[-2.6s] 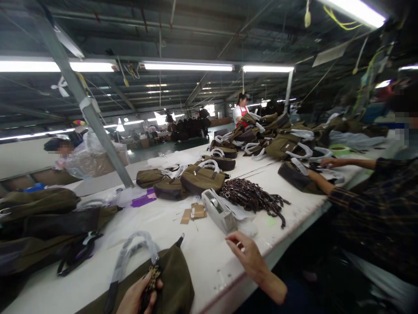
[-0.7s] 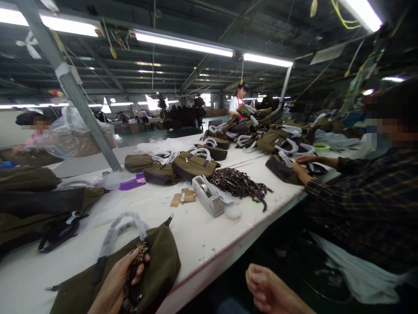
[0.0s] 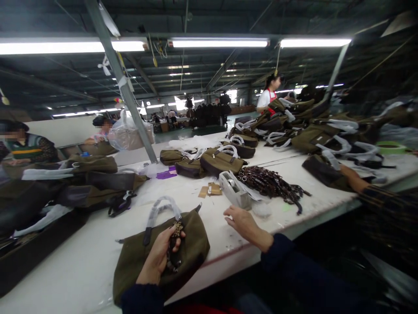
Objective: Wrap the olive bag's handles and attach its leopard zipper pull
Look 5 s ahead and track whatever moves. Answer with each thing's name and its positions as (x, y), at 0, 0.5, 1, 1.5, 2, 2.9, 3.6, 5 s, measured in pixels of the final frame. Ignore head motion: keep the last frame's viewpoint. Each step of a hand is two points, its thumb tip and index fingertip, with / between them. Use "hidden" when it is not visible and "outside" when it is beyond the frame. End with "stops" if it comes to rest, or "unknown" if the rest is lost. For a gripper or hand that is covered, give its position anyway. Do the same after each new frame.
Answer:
left hand: (179, 224)/(184, 234) (182, 227)/(184, 236) (181, 226)/(179, 230) (179, 231)/(177, 233) (178, 231)/(178, 233) (170, 228)/(172, 230) (173, 225)/(171, 226) (177, 223)/(177, 221)
right hand: (229, 218)/(226, 217) (212, 216)/(210, 218) (206, 214)/(205, 213) (194, 226)/(193, 227) (190, 226)/(189, 226) (189, 220)/(187, 220) (184, 217)/(183, 218) (185, 217)/(182, 217)

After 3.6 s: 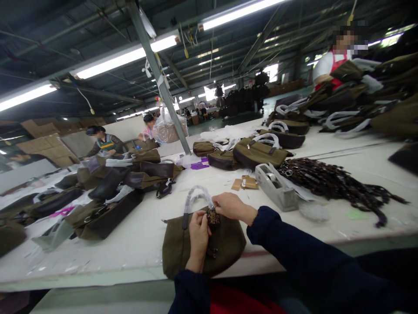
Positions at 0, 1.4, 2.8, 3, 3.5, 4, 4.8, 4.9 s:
leopard zipper pull with braided cord: (213, 223) (213, 219) (217, 219) (220, 216) (211, 223) (210, 225) (211, 232) (212, 231)
left hand: (208, 214)/(207, 215) (212, 213)/(212, 211) (213, 216)/(215, 215) (215, 212)/(214, 215) (213, 210)/(214, 213) (213, 215)/(210, 214) (214, 222)/(217, 218) (213, 221)/(217, 219)
right hand: (219, 208)/(217, 208) (219, 208)/(216, 207) (224, 213)/(222, 214) (229, 210)/(226, 210) (219, 214)/(218, 215) stops

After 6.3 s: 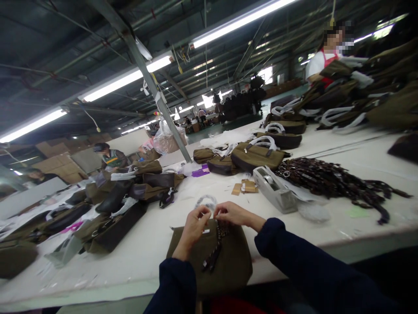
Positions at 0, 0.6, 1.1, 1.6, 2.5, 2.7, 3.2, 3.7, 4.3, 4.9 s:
leopard zipper pull with braided cord: (217, 237) (218, 237) (220, 226) (215, 222) (228, 232) (230, 230) (226, 228) (225, 231) (220, 228) (220, 229)
left hand: (211, 214)/(210, 218) (217, 223)/(219, 222) (218, 221)/(220, 222) (213, 223)/(217, 222) (214, 216)/(217, 223) (218, 218)/(220, 222) (220, 220)/(219, 218) (218, 220)/(219, 222) stops
right hand: (216, 219)/(214, 219) (220, 223)/(219, 223) (222, 220)/(220, 218) (219, 217)/(217, 218) (234, 218)/(234, 219) (229, 212)/(234, 215) (221, 215)/(224, 216) (219, 216)/(220, 218) (217, 218)/(219, 223) (216, 220)/(220, 225)

